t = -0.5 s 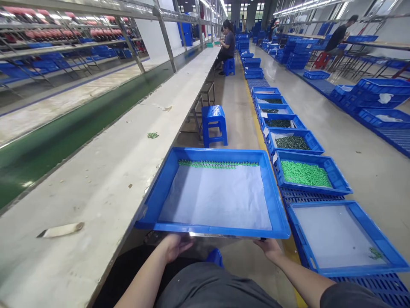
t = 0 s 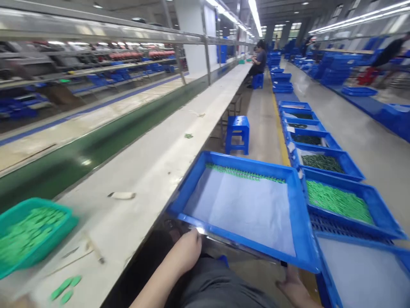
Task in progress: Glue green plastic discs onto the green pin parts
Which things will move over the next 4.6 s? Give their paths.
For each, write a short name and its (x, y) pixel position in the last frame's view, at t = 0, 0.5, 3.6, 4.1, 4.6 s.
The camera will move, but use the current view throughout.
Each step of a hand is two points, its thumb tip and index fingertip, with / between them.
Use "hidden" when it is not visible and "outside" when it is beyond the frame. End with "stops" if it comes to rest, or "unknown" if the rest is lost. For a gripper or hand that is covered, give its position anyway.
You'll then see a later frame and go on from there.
bunch of green pin parts: (188, 136) (188, 136) (130, 207) (125, 219) (129, 223)
left hand: (206, 229)/(201, 234) outside unknown
right hand: (272, 274)/(274, 270) (206, 256)/(220, 253) (134, 216)/(131, 201) (134, 223)/(129, 210) (132, 213)/(130, 209)

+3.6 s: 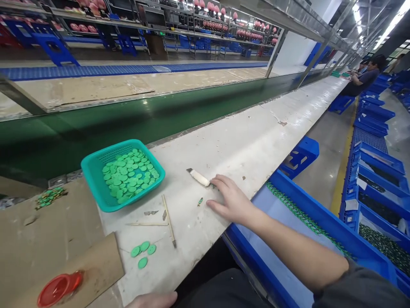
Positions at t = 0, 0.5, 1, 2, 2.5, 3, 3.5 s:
bunch of green pin parts: (208, 192) (204, 205) (202, 208) (168, 230) (135, 252) outside (136, 305)
small cluster of green pin parts: hidden hidden hidden hidden (202, 217) (197, 233) (197, 233)
right hand: (206, 202)/(206, 184) (207, 212)/(206, 195) (208, 200)/(205, 193) (231, 207)/(227, 210) (199, 221)/(200, 204) (198, 207)/(198, 216) (203, 220)/(200, 217)

